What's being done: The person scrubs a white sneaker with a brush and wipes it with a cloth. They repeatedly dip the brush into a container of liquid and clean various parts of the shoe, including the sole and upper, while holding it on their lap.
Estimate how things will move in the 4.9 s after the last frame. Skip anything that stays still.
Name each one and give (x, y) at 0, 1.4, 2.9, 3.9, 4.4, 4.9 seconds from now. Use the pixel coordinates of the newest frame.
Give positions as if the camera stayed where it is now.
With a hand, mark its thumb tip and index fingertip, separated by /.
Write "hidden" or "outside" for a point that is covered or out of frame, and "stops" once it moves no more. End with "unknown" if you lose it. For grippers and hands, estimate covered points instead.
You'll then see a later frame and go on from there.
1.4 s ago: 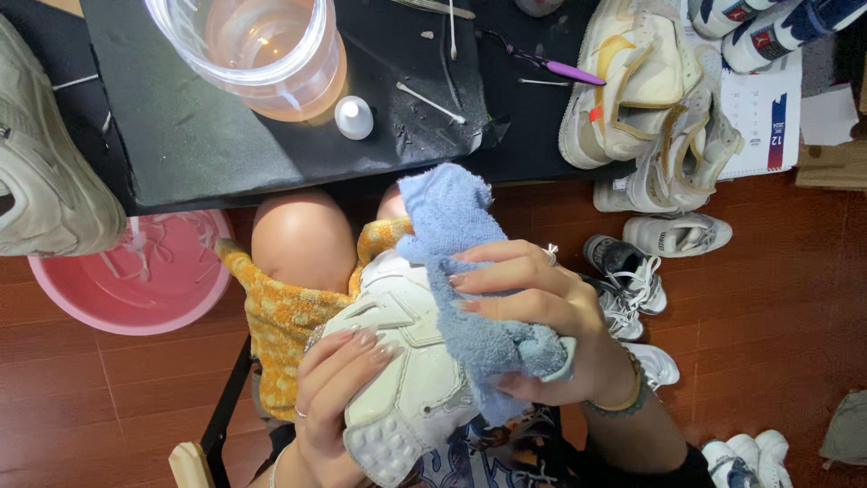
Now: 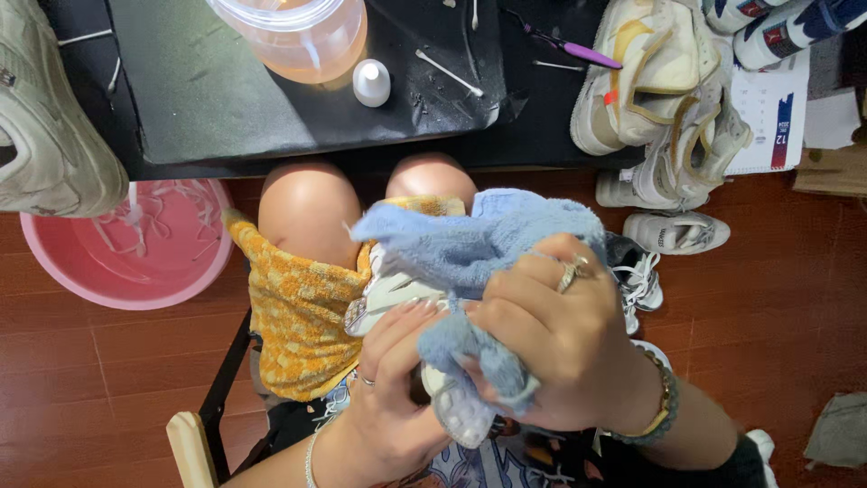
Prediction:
white sneaker: (413, 319) (434, 316) (449, 294) (470, 309) (418, 318) (447, 298)
blue cloth: (488, 264) (546, 283) (561, 268) (630, 240) (516, 283) (562, 254)
left hand: (478, 399)/(468, 372) (469, 416)/(461, 363) (478, 401)/(467, 359) (459, 397)/(453, 365) (442, 435)/(408, 390) (398, 376)/(403, 353)
right hand: (458, 362)/(478, 321) (586, 444)/(574, 407) (482, 393)/(480, 339) (755, 285)/(727, 224) (517, 359)/(523, 277) (572, 243)/(562, 217)

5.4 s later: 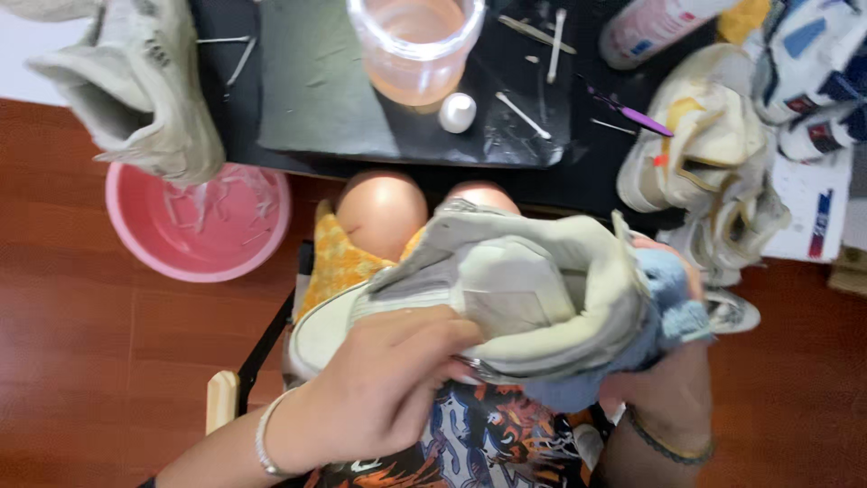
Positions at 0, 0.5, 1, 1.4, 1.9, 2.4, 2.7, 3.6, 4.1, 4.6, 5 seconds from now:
white sneaker: (488, 298) (484, 303) (486, 282) (495, 311) (520, 397) (544, 370) (538, 358) (564, 322) (600, 305) (594, 306) (609, 278)
off-white sneaker: (142, 88) (142, 88) (169, 96) (201, 186) outside (361, 417) (370, 393) (200, 336) (108, 48) (150, 25) (155, 47)
blue cloth: (650, 319) (650, 337) (647, 315) (662, 390) outside (653, 439) (651, 394) (684, 341) (749, 373) (702, 396) (646, 372)
yellow checkered towel: (345, 268) (345, 268) (345, 268) (345, 268) (345, 268) (345, 268) (345, 268) (345, 268) (345, 268) (345, 268) (386, 274)
left hand: (445, 363)/(475, 335) (145, 204)/(99, 150) (157, 172)/(154, 149) (214, 246)/(178, 219) outside outside/(372, 399) outside/(372, 386) outside/(70, 376) (173, 110)/(141, 98) (186, 113)/(166, 85) (444, 368)/(417, 359)
right hand: (602, 372)/(649, 252) (563, 360)/(649, 277) (559, 333)/(643, 245) (565, 386)/(638, 296) (542, 477)/(674, 446) (558, 455)/(632, 403) (557, 453)/(619, 420) (666, 351)/(674, 326) (685, 322)/(732, 300) (672, 368)/(771, 340) (702, 342)/(736, 294)

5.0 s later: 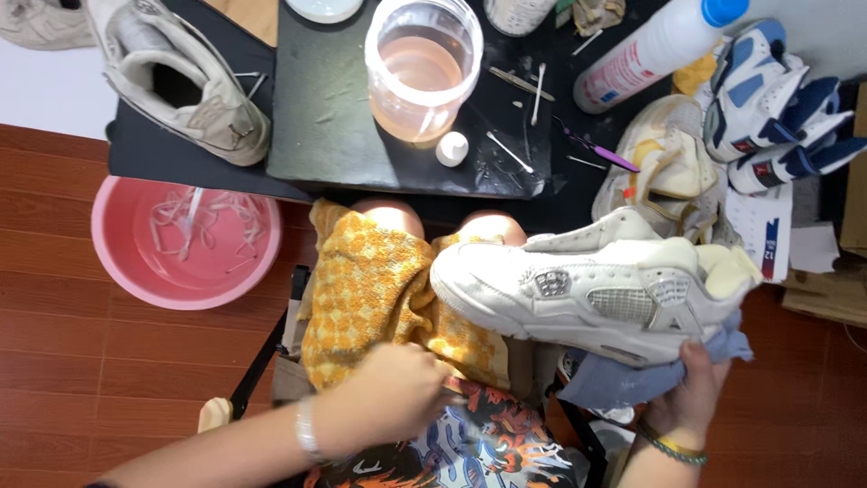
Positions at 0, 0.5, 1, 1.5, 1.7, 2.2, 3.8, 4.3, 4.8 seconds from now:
white sneaker: (596, 291) (603, 280) (663, 299) (521, 337) (505, 391) (484, 462) (407, 302) (397, 337) (365, 344)
blue cloth: (637, 377) (630, 371) (640, 404) (674, 408) (666, 459) (626, 443) (665, 207) (666, 177) (588, 148)
purple and black toothbrush: (596, 149) (596, 149) (596, 149) (596, 149) (596, 149) (596, 149) (596, 149) (596, 149) (587, 119)
yellow checkered towel: (386, 298) (400, 294) (390, 295) (400, 288) (444, 254) stops
left hand: (450, 378)/(423, 372) (516, 342)/(518, 321) (543, 372)/(553, 340) (308, 348)/(340, 318) (320, 409)/(331, 385) outside (363, 368)/(369, 327) (369, 377)/(374, 356) (304, 362)/(317, 343)
right hand: (682, 342)/(707, 301) (698, 331)/(673, 298) (730, 358)/(702, 296) (610, 412)/(684, 354) outside/(670, 427) outside (745, 180)/(750, 179) (661, 131)/(705, 106) (596, 124)/(600, 114)

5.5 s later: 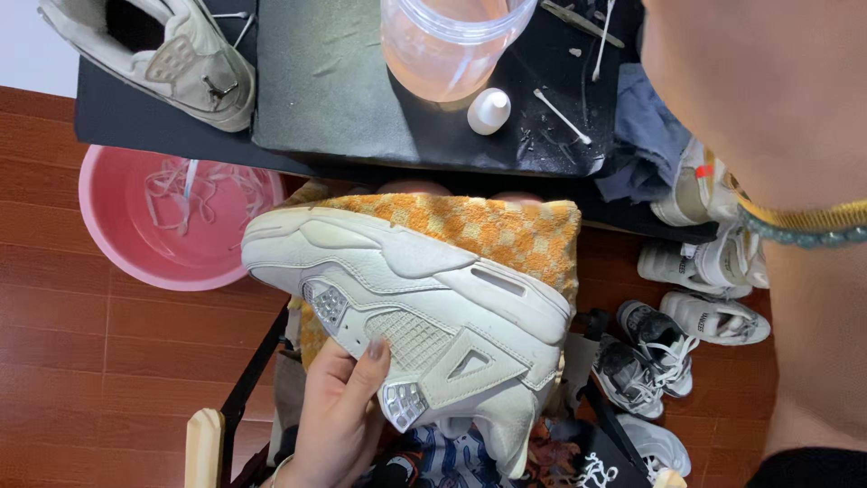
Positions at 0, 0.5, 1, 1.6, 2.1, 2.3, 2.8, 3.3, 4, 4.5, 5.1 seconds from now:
white sneaker: (413, 319) (419, 306) (418, 287) (409, 296) (412, 294) (403, 294) (397, 292) (391, 299) (390, 304) (386, 308) (393, 302)
purple and black toothbrush: hidden hidden hidden (621, 318) (570, 389) (581, 379) (564, 401) (543, 406) (546, 403) (576, 399) (534, 446)
left hand: (377, 346)/(398, 315) (347, 321)/(379, 291) (367, 316)/(398, 288) (343, 304)/(367, 280) (361, 309)/(367, 272) (364, 315)/(357, 272) (369, 318)/(361, 275) (368, 326)/(352, 281) (366, 332)/(349, 292) (363, 335)/(347, 293) (369, 338)/(357, 296)
right hand: (714, 33)/(727, 22) (724, 18)/(738, 18) (723, 42)/(733, 53) (658, 344)/(649, 304) (595, 419)/(583, 382) (597, 411)/(585, 375) (582, 413)/(573, 383) (573, 433)/(563, 393) (575, 432)/(566, 397) (579, 423)/(574, 399) (557, 455)/(551, 429)

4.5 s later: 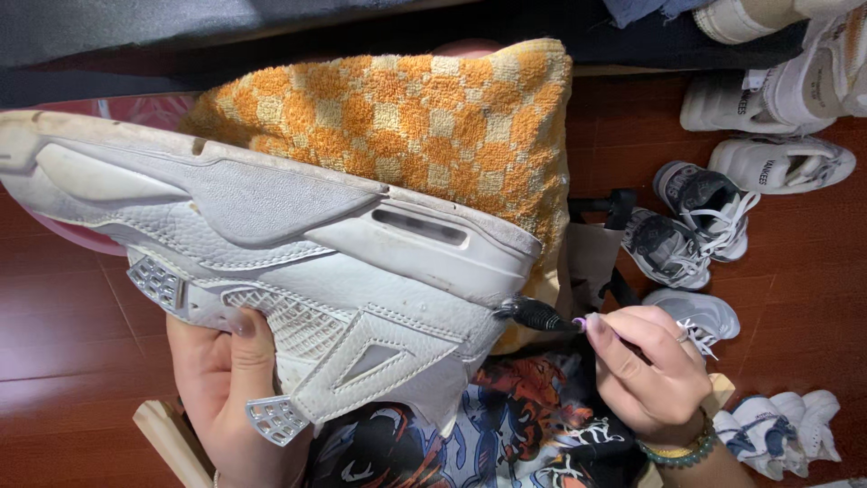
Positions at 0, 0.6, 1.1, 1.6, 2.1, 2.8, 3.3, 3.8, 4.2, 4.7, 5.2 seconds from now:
white sneaker: (284, 264) (287, 256) (276, 252) (266, 246) (261, 251) (272, 259) (257, 261) (261, 255) (271, 264) (252, 270) (231, 244)
purple and black toothbrush: (583, 324) (526, 391) (547, 373) (539, 364) (543, 393) (508, 392) (573, 372) (571, 378) (544, 373) (525, 394) (566, 384)
left hand: (242, 314)/(225, 254) (252, 316)/(237, 257) (246, 322)/(227, 256) (240, 315)/(222, 248) (246, 322)/(218, 251) (260, 330)/(241, 259) (266, 336)/(260, 259) (270, 335)/(274, 262) (286, 336)/(284, 264) (284, 351)/(303, 305) (257, 329)/(227, 254)
right hand: (589, 350)/(576, 329) (557, 396)/(543, 374) (565, 389)/(552, 363) (562, 381)/(549, 363) (572, 398)/(551, 376) (538, 410)/(509, 387) (620, 383)/(582, 368) (607, 378)/(568, 363) (583, 393)/(541, 371) (588, 429)/(541, 385) (590, 395)/(565, 379)

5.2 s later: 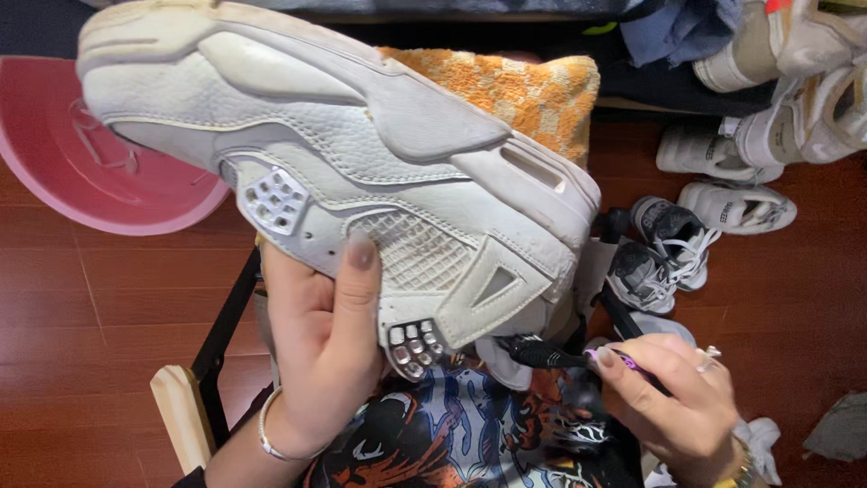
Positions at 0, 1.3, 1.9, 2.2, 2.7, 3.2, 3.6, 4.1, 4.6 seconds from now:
white sneaker: (352, 176) (380, 209) (368, 196) (377, 197) (378, 188) (374, 205) (381, 180) (425, 223) (436, 235)
purple and black toothbrush: (593, 358) (559, 307) (605, 318) (593, 297) (608, 301) (603, 329) (597, 284) (595, 319) (622, 360)
left hand: (365, 254)/(341, 188) (375, 264)/(339, 216) (382, 267)/(350, 217) (395, 265)/(358, 215) (393, 264)/(348, 208) (389, 274)/(364, 224) (398, 275)/(376, 236) (465, 296)/(520, 252) (520, 268)/(533, 227)
right hand: (613, 370)/(597, 349) (617, 344)/(582, 314) (645, 371)/(620, 319) (637, 359)/(616, 312) (659, 349)/(631, 304) (648, 370)/(623, 322) (649, 351)/(617, 295) (647, 374)/(613, 317) (663, 371)/(636, 355)

